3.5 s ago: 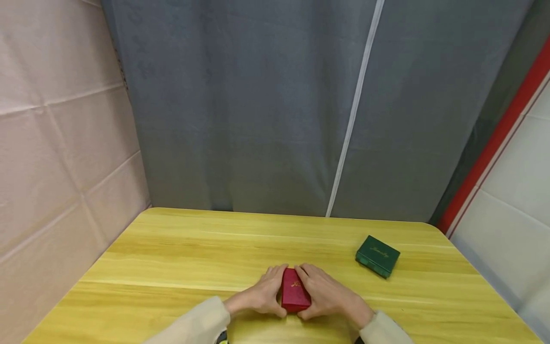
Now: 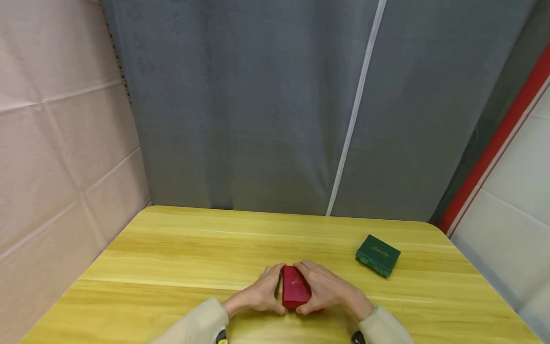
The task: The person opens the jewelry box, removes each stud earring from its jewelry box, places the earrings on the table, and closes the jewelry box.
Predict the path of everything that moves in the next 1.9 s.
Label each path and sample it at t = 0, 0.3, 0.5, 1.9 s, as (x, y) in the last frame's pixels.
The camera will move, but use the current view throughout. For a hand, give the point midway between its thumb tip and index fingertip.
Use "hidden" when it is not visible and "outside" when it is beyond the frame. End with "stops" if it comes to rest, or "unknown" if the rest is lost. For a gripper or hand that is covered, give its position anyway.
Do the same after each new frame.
right hand: (293, 290) (293, 290) (293, 289) (310, 292)

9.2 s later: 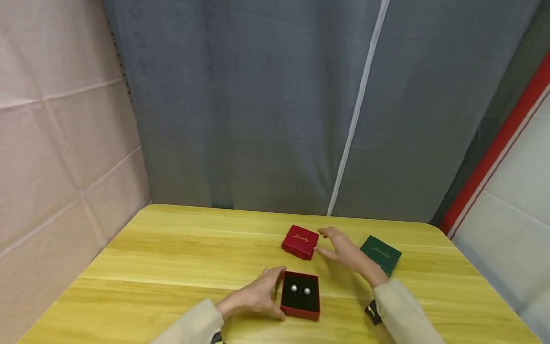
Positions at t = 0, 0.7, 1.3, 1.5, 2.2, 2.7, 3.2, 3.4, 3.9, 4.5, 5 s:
pearl stud earring: (294, 288) (294, 288) (294, 288) (294, 288) (294, 288) (294, 288) (294, 289) (294, 288) (295, 288) (298, 284) (302, 277)
right hand: (317, 242) (304, 261) (294, 277) (292, 283) (288, 293) (288, 298) (291, 295) (291, 294) (292, 293) (295, 289) (299, 283)

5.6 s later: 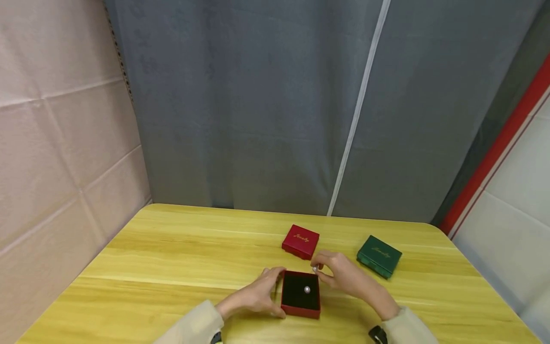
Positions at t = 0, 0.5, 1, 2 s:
pearl stud earring: (315, 269) (329, 262) stops
right hand: (313, 274) (327, 267) (333, 264) (334, 266)

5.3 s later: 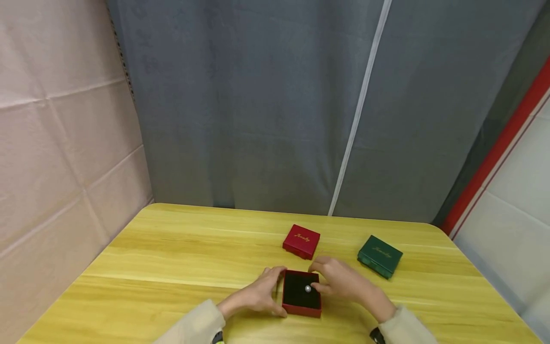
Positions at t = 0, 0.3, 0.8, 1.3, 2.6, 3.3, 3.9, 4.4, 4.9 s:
pearl stud earring: (308, 289) (308, 289) (308, 289) (308, 289) (310, 287) (315, 281) (320, 274) (327, 271) (337, 267)
right hand: (310, 283) (308, 289) (308, 297) (307, 296) (309, 292) (314, 286) (318, 281) (325, 276) (335, 272)

